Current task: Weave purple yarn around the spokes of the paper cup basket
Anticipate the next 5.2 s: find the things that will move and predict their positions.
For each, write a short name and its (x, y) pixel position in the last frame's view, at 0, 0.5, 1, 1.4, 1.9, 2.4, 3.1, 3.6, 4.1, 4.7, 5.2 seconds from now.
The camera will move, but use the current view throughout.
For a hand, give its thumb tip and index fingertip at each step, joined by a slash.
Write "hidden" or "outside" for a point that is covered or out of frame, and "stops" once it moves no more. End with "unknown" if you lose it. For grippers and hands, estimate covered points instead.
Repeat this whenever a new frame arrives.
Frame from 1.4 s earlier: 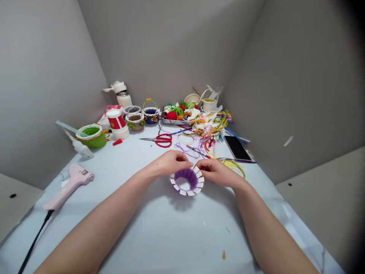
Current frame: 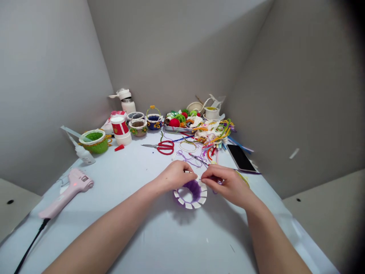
left hand: (195, 176)/(194, 180) (192, 176)/(190, 179) (196, 181)/(194, 182) (193, 179)/(189, 180) (191, 178)/(188, 180) (189, 181)/(189, 178) (192, 175)/(188, 177) (189, 175)/(186, 177) (187, 177)/(186, 176) (195, 178)/(194, 180) (187, 179)/(187, 180)
right hand: (203, 180)/(203, 184) (206, 180)/(205, 185) (200, 185)/(199, 190) (206, 181)/(206, 183) (207, 183)/(206, 187) (202, 188)/(202, 192) (206, 179)/(205, 182) (207, 182)/(206, 185) (202, 186)/(201, 191) (201, 186)/(200, 189) (201, 184)/(198, 188)

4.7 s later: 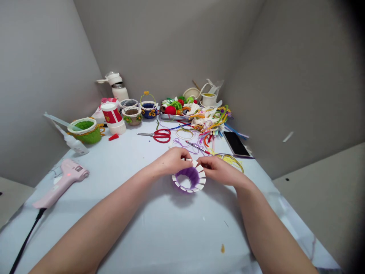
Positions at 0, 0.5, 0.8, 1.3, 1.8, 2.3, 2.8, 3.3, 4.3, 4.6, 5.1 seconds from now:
left hand: (192, 163)/(191, 165) (185, 165)/(184, 165) (196, 165)/(194, 166) (194, 163)/(189, 167) (193, 162)/(187, 165) (195, 165)/(193, 166) (194, 160)/(191, 161) (193, 164)/(190, 167) (192, 167)/(191, 167) (190, 164)/(188, 164) (194, 165)/(192, 167)
right hand: (198, 170)/(197, 174) (198, 169)/(195, 172) (199, 169)/(197, 172) (200, 165)/(202, 168) (203, 169)/(203, 172) (200, 171)/(198, 175) (200, 169)/(198, 172) (202, 163)/(202, 166) (199, 174)/(197, 178) (200, 171)/(196, 175) (202, 164)/(202, 169)

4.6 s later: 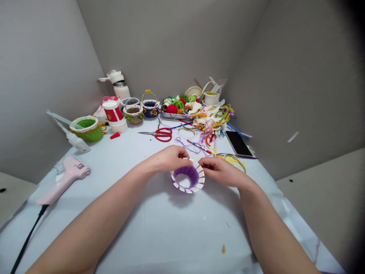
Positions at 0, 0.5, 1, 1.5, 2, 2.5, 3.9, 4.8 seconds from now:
right hand: (201, 170)/(197, 174) (203, 164)/(204, 168) (203, 166)/(203, 170) (203, 170)/(200, 174) (197, 167)/(194, 169) (202, 162)/(201, 165) (199, 168)/(196, 172) (206, 166)/(205, 168)

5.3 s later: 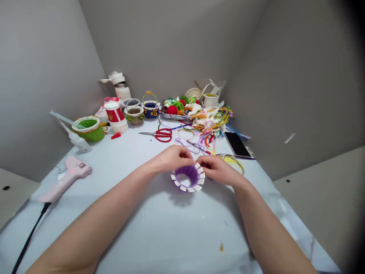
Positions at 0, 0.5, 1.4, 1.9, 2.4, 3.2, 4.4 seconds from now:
left hand: (193, 162)/(191, 163) (194, 163)/(193, 163) (187, 161)/(186, 163) (191, 163)/(189, 164) (190, 163)/(187, 164) (185, 163)/(183, 164) (190, 164)/(187, 165)

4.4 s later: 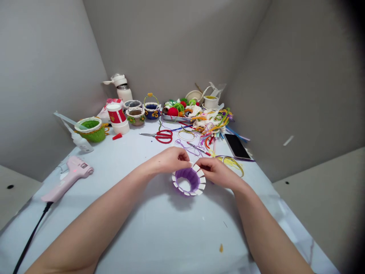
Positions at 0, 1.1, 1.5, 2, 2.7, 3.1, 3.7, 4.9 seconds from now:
paper cup basket with purple weaving: (189, 180) (191, 181) (189, 175) (190, 179) (189, 178) (189, 179) (188, 177) (187, 173)
purple yarn strand: (194, 158) (197, 163) (199, 161) (196, 158) (199, 161) (199, 163) (201, 162) (195, 156)
left hand: (190, 166)/(187, 166) (192, 165)/(190, 168) (188, 163)/(186, 165) (190, 164)/(189, 165) (191, 165)/(191, 165) (190, 164)/(189, 167) (188, 164)/(187, 166) (191, 157)/(186, 160)
right hand: (197, 171)/(195, 174) (201, 166)/(201, 169) (205, 167)/(203, 170) (199, 170)/(197, 174) (204, 168)/(203, 169) (205, 169)/(204, 172) (205, 170)/(205, 172) (198, 167)/(195, 170)

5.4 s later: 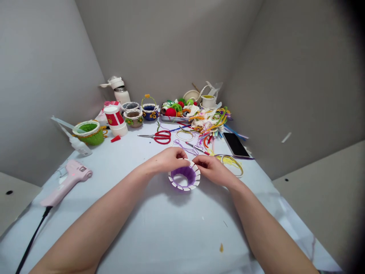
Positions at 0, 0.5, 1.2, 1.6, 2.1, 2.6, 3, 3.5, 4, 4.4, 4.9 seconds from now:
left hand: (190, 164)/(187, 163) (190, 165)/(188, 165) (190, 165)/(188, 166) (190, 165)/(187, 166) (190, 164)/(188, 165) (190, 164)/(187, 166) (190, 165)/(187, 166) (191, 165)/(191, 165) (188, 163)/(187, 163) (180, 168)/(174, 172) (191, 166)/(188, 167)
right hand: (194, 166)/(191, 169) (199, 164)/(198, 167) (199, 163)/(200, 167) (197, 164)/(199, 168) (196, 167)/(199, 170) (199, 160)/(201, 164) (200, 164)/(201, 168) (198, 175)/(198, 179) (199, 173)/(198, 177) (199, 170)/(198, 174) (197, 170)/(195, 174)

